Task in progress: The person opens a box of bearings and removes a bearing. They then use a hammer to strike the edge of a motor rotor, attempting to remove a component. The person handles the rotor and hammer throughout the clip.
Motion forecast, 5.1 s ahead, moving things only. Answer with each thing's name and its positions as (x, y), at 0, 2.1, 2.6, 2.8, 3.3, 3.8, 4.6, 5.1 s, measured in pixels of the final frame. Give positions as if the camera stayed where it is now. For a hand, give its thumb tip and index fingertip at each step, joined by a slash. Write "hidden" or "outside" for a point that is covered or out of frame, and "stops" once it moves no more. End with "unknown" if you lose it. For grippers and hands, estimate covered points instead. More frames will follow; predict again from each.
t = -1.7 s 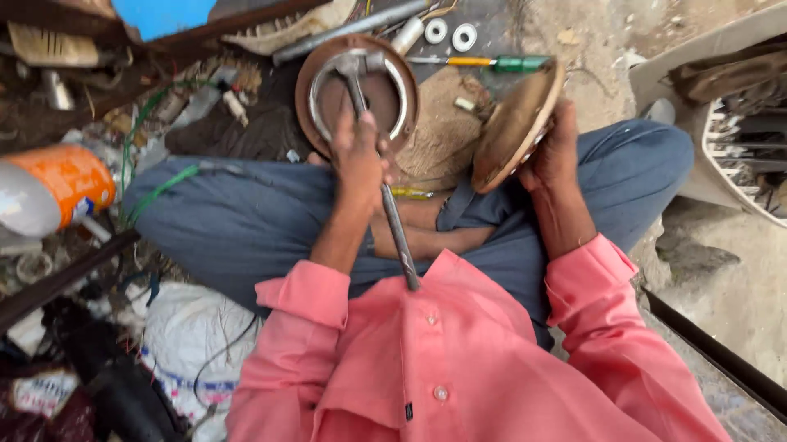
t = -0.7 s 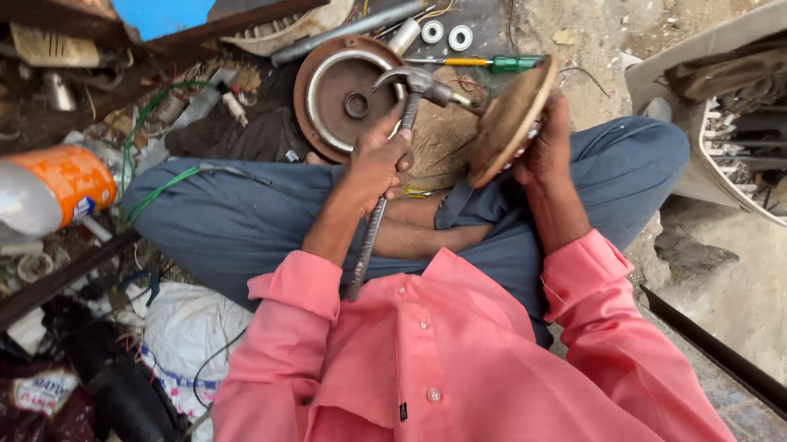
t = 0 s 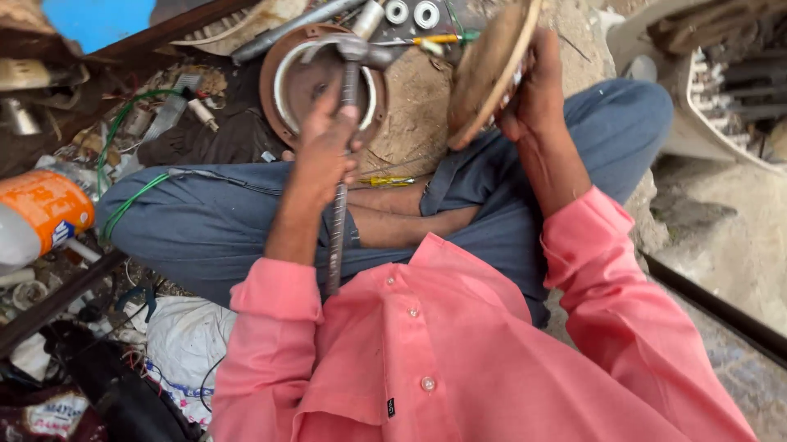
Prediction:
steel claw hammer: (344, 141) (314, 133) stops
round tan motor cover: (492, 71) (500, 32) (499, 46) (489, 47) (477, 46) (466, 50) (464, 56) (459, 55)
copper-wound motor rotor with shaft: (516, 81) (511, 68) (512, 73) (502, 74) (482, 70) (471, 77) (470, 75) (464, 76)
left hand: (352, 116)/(344, 79) (487, 83)/(466, 32) (490, 92)/(476, 41) (480, 92)/(468, 37) (471, 88)/(457, 34) (457, 90)/(448, 36) stops

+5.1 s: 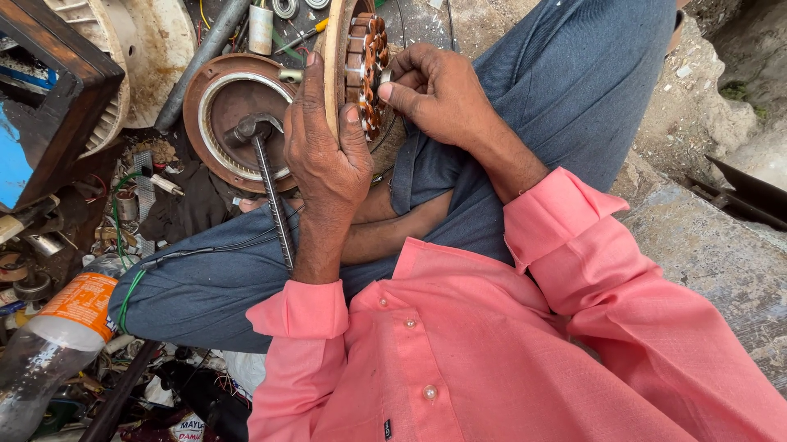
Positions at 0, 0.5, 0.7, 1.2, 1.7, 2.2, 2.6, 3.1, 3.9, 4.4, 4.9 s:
round tan motor cover: (334, 68) (330, 67) (322, 66) (320, 64) (325, 68) (324, 69) (325, 74) (344, 78) (330, 93) (314, 101) (322, 92)
copper-wound motor rotor with shaft: (365, 75) (365, 75) (361, 73) (363, 72) (364, 72) (360, 74) (359, 78) (368, 88) (357, 91) (348, 97) (361, 89)
left hand: (351, 106)/(308, 60) (346, 104)/(305, 57) (339, 103)/(299, 56) (337, 103)/(297, 55) (341, 105)/(302, 59) (339, 106)/(298, 62) (343, 107)/(301, 63) (368, 128)/(309, 77) (335, 139)/(313, 103) (320, 130)/(297, 96) (337, 141)/(317, 118)
right hand: (386, 92)/(394, 72) (396, 54)/(401, 51) (423, 2)/(420, 3) (402, 27)/(403, 4) (424, 5)/(417, 3) outside (434, 13)/outside (366, 57)/(357, 36) (391, 31)/(361, 60) (369, 58)/(357, 62) (391, 41)/(357, 68)

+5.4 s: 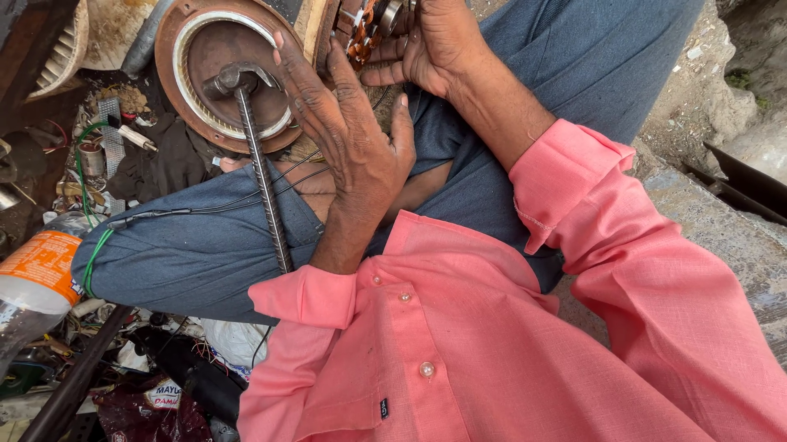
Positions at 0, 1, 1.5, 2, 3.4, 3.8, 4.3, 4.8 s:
round tan motor cover: (318, 27) (308, 12) (348, 60) (347, 70) (345, 80) (342, 77) (374, 101) (335, 88)
copper-wound motor rotor with shaft: (369, 25) (353, 26) (350, 70) (349, 74) (360, 90) (377, 118) (408, 144) (355, 123)
left hand: (402, 95)/(334, 52) (329, 30)/outside (228, 68)/(265, 52) (257, 70)/(290, 67) (257, 102)/(279, 95) (257, 156)/(262, 111) (311, 215)/(282, 143) (221, 141)/(253, 139)
right hand: outside outside outside outside/(373, 7) (420, 4)/(411, 1) (470, 17)/outside (499, 43)/(433, 29) (423, 29)/(374, 15)

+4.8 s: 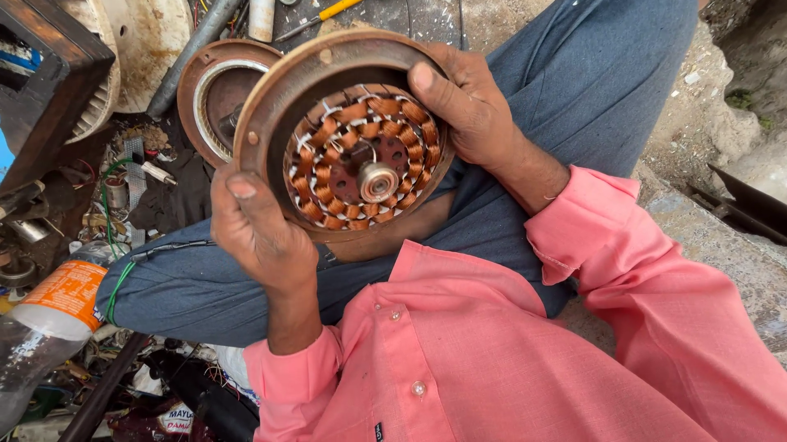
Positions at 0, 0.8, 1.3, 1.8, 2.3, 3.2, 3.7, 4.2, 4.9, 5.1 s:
steel claw hammer: (234, 123) (234, 123) (234, 123) (234, 123) (234, 123) (234, 123) (234, 123) (234, 123) (234, 123) (210, 204)
round tan motor cover: (344, 129) (343, 132) (322, 81) (330, 72) (342, 67) (334, 73) (338, 73) (361, 66) (394, 98) (391, 97)
copper-wound motor rotor with shaft: (363, 160) (372, 158) (352, 112) (364, 93) (370, 74) (368, 76) (368, 72) (386, 90) (339, 93) (335, 95)
left hand: (243, 181)/(270, 175) (266, 197)/(269, 165) (301, 115)/(287, 96) (332, 97)/(305, 79) (354, 104)/(314, 79) (348, 99)/(313, 75) (348, 102)/(313, 76) (376, 111)/(331, 80) (310, 147)/(264, 121) (283, 172)/(248, 155)
right hand: (423, 77)/(380, 63) (427, 71)/(376, 55) (374, 137)/(385, 89) (372, 128)/(383, 92) (376, 118)/(390, 93) (376, 115)/(393, 89) (377, 101)/(397, 99) (406, 53)/(377, 56) (429, 47)/(385, 51) (421, 43)/(377, 48)

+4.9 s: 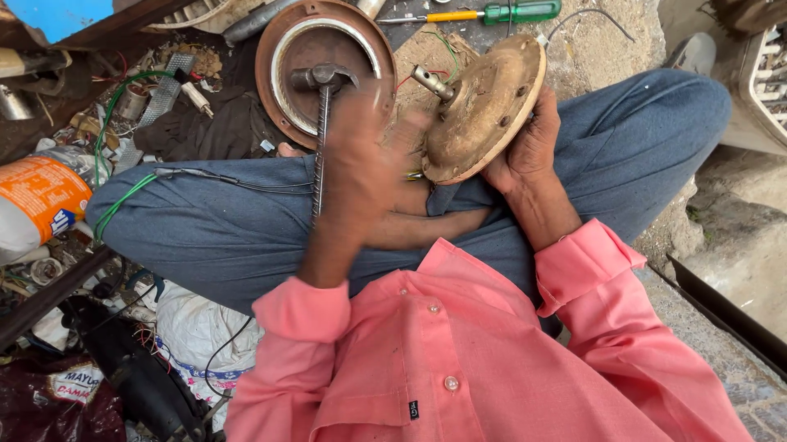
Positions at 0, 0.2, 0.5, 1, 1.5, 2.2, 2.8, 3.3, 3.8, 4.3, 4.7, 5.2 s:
steel claw hammer: (321, 141) (326, 134) (308, 154) (343, 179) (322, 173) (310, 173) (349, 180) (331, 164) (363, 166) (340, 168) (322, 175) (322, 168)
round tan motor cover: (484, 109) (486, 107) (488, 107) (482, 108) (469, 101) (462, 95) (460, 85) (466, 87) (477, 66) (472, 73) (415, 100) (440, 96)
copper-wound motor rotor with shaft: (437, 86) (436, 85) (436, 87) (505, 123) (492, 112) (485, 107) (483, 95) (490, 94) (505, 71) (496, 75) (423, 96) (446, 91)
left hand: (419, 120)/(383, 80) (346, 136)/(320, 107) (322, 138)/(301, 107) (335, 150)/(328, 112) (314, 150)/(300, 115) (291, 150)/(280, 124) (325, 157)/(323, 118) (324, 144)/(317, 115) (350, 147)/(354, 119) (331, 148)/(321, 105) (324, 157)/(292, 113) (328, 146)/(298, 104)
right hand: (542, 80)/(492, 68) (542, 73)/(490, 62) (543, 69)/(496, 58) (516, 79)/(500, 51) (491, 85)/(498, 37) (489, 73)/(489, 27) (490, 60)/(494, 13) (481, 57)/(489, 6) (484, 53)/outside (471, 64)/outside (401, 124)/(416, 30) (423, 122)/(454, 32)

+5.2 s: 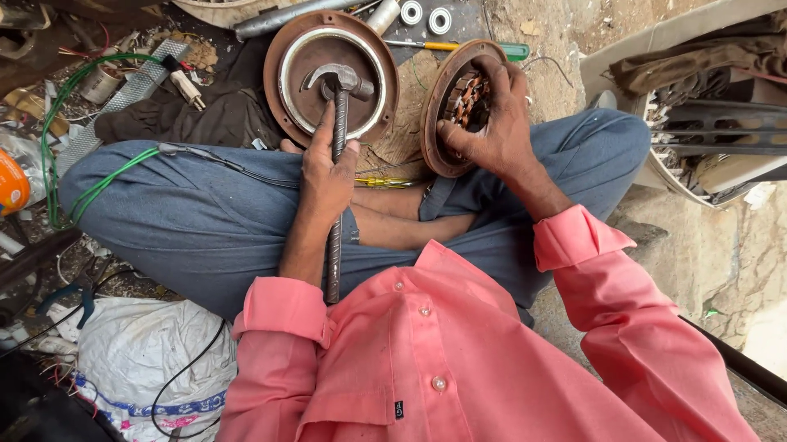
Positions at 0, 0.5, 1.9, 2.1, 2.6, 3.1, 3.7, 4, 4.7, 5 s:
steel claw hammer: (337, 166) (339, 161) (334, 159) (344, 169) (358, 189) (330, 192) (296, 170) (285, 154) (331, 141) (329, 134)
round tan motor cover: (465, 108) (473, 101) (495, 152) (493, 149) (480, 152) (475, 147) (475, 140) (483, 130) (458, 121) (408, 95)
copper-wound motor rotor with shaft: (471, 104) (487, 98) (459, 133) (454, 127) (440, 136) (432, 128) (432, 125) (438, 117) (494, 125) (503, 84)
left hand: (355, 142)/(332, 99) (360, 141)/(333, 99) (353, 152)/(330, 104) (361, 179)/(337, 118) (357, 175)/(368, 151) (329, 162)/(340, 180) (323, 164)/(336, 172) (297, 166)/(305, 161) (342, 148)/(327, 146) (329, 135)/(323, 132)
right hand: (447, 128)/(484, 58) (464, 121)/(503, 52) (549, 121)/(504, 97) (553, 125)/(507, 101) (536, 128)/(494, 110) (521, 114)/(476, 100) (519, 116)/(477, 108) (522, 116)/(484, 107) (489, 119)/(503, 77) (492, 120)/(525, 20)

